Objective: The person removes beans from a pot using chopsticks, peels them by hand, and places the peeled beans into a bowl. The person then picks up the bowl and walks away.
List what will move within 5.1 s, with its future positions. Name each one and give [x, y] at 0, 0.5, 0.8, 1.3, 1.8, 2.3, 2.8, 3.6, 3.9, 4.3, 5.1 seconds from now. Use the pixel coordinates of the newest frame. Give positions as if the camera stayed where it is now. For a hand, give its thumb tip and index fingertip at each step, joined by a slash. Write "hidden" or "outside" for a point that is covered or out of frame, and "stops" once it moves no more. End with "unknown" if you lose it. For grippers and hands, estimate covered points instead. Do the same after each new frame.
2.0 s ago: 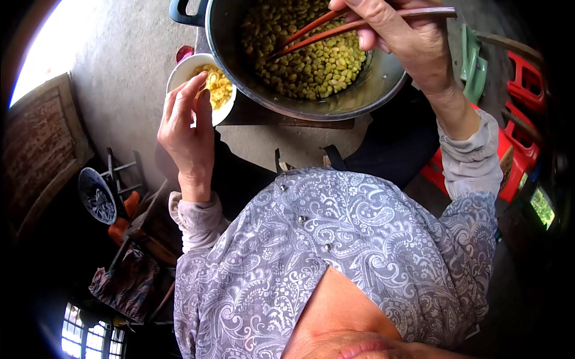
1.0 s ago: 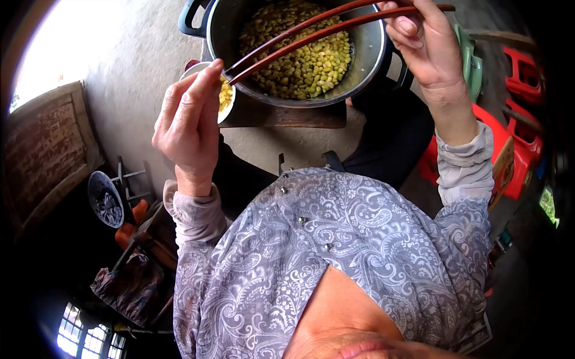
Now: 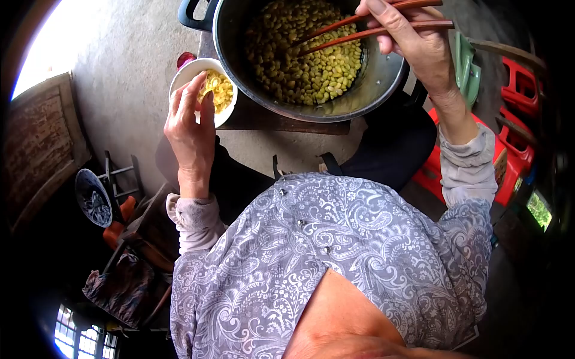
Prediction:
pair of reddish-brown chopsticks: [368, 23] [392, 21] [401, 41] [382, 12] [382, 16] [377, 6] outside outside outside [389, 7] [378, 57]
left hand: [210, 93]/[203, 73] [224, 92]/[220, 67] [298, 84]/[322, 55] [194, 96]/[193, 82] [214, 97]/[211, 88] [213, 92]/[214, 81] [219, 91]/[218, 83] stops
right hand: [375, 1]/[366, 14] [441, 0]/[429, 8] [453, 25]/[436, 24] outside outside/[376, 2] outside outside outside outside outside [366, 48]/[358, 50]

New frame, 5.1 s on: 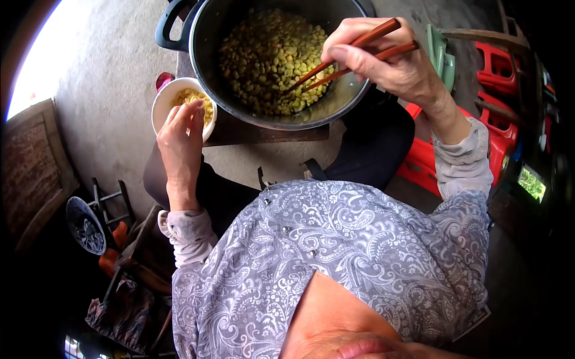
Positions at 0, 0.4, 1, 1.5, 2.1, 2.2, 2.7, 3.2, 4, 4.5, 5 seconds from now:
pair of reddish-brown chopsticks: [346, 61] [374, 25] [368, 10] [375, 10] [383, 20] [374, 26] [388, 25] [376, 18] [367, 16] [371, 14] [366, 11]
pale yellow bean piece: hidden hidden hidden [294, 31] [288, 29] [285, 46] hidden hidden hidden hidden hidden
right hand: [334, 54]/[327, 56] outside/[371, 5] outside outside [436, 15]/[422, 15] [433, 19]/[418, 20] [437, 6]/[421, 12] outside/[386, 8] [431, 9]/[418, 9] outside/[389, 3] outside

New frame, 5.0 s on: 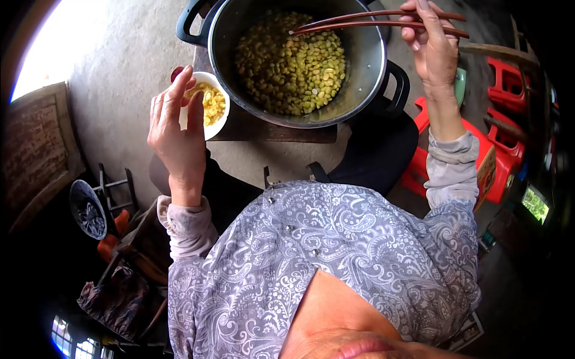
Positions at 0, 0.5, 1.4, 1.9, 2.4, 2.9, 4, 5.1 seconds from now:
pair of reddish-brown chopsticks: [377, 19] [360, 43] [370, 49] [388, 27] [369, 29] [339, 64] [392, 29] [394, 24]
left hand: [199, 92]/[194, 69] [215, 99]/[221, 78] [198, 103]/[194, 81] [196, 101]/[193, 83] [199, 96]/[197, 84] [196, 99]/[195, 85] [198, 99]/[196, 86] [193, 99]/[191, 84]
right hand: [423, 2]/[411, 9] [434, 17]/[418, 26] [357, 47]/[358, 48] [390, 13]/[385, 15] [373, 8]/[363, 14] [326, 63]/[322, 56] [403, 7]/[397, 14] [438, 5]/[423, 12]

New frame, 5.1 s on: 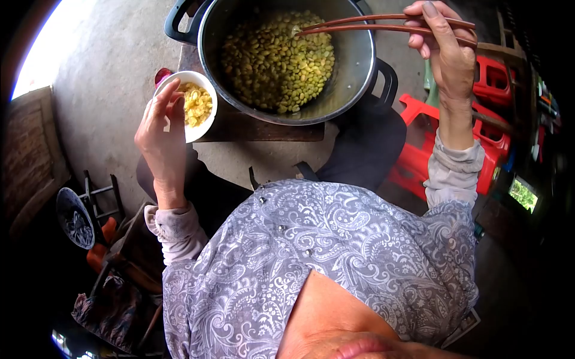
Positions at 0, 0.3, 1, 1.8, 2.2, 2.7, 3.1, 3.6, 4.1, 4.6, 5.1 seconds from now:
pair of reddish-brown chopsticks: [386, 22] [393, 33] [397, 35] [392, 28] [396, 29] [362, 64] [357, 37] [359, 36] [345, 26] [337, 20] [331, 18]
pale yellow bean piece: [296, 31] [284, 41] hidden hidden hidden hidden hidden hidden hidden hidden hidden
left hand: [180, 99]/[178, 83] [235, 93]/[238, 58] [188, 99]/[187, 84] [191, 98]/[191, 84] [195, 94]/[196, 75] [267, 101]/[286, 71] [200, 103]/[198, 88] [190, 100]/[190, 83] stops
right hand: [430, 4]/[415, 11] [466, 30]/[442, 24] [440, 16]/[424, 22] [416, 11]/[405, 19] [449, 21]/[433, 19] [418, 43]/[391, 46] [386, 18]/[366, 20] [386, 18]/[374, 22] [360, 8]/[353, 14] [353, 3]/[345, 6] outside/[340, 3]

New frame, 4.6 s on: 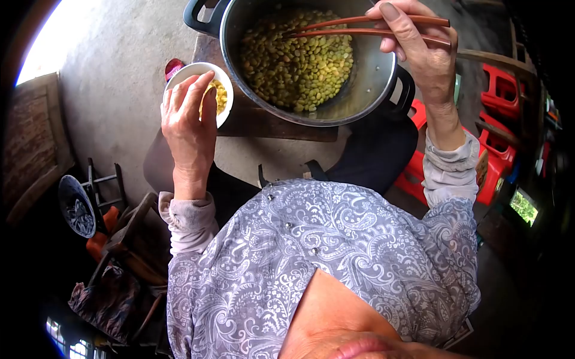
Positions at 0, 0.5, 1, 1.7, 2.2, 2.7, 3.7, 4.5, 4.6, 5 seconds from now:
pair of reddish-brown chopsticks: [367, 25] [361, 22] [380, 32] [365, 34] [345, 25] [378, 26] [355, 23] [369, 26] [371, 41] [387, 36]
left hand: [209, 91]/[211, 73] [209, 88]/[209, 71] [272, 75]/[286, 40] [209, 93]/[206, 84] [208, 89]/[203, 66] [212, 87]/[212, 64] [206, 92]/[203, 76] [242, 78]/[250, 52] [262, 75]/[279, 50] [211, 96]/[211, 81]
right hand: [384, 11]/[376, 12] [380, 2]/[370, 8] [451, 28]/[432, 24] [381, 15]/[370, 20] [352, 7]/[344, 9] [415, 10]/[404, 18] [373, 7]/[364, 13] [442, 27]/[424, 23] [444, 35]/[421, 34] [449, 26]/[426, 25]

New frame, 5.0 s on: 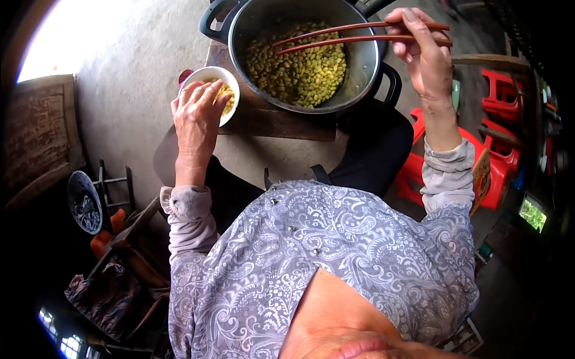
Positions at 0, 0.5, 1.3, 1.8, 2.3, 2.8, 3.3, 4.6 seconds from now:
pair of reddish-brown chopsticks: [361, 32] [349, 33] [376, 37] [364, 46] [388, 26] [371, 22] [377, 28] [386, 49]
left hand: [220, 92]/[221, 80] [214, 90]/[215, 78] [220, 87]/[222, 77] [222, 86]/[223, 76] [219, 87]/[221, 76] [220, 87]/[222, 76] [219, 86]/[221, 77] [226, 79]/[230, 65]
right hand: [410, 14]/[391, 17] [355, 16]/[351, 21] [379, 18]/[376, 27] [355, 35]/[353, 38] [405, 3]/[397, 13] [373, 5]/[370, 10] [375, 14]/[373, 11] [429, 39]/[419, 41]

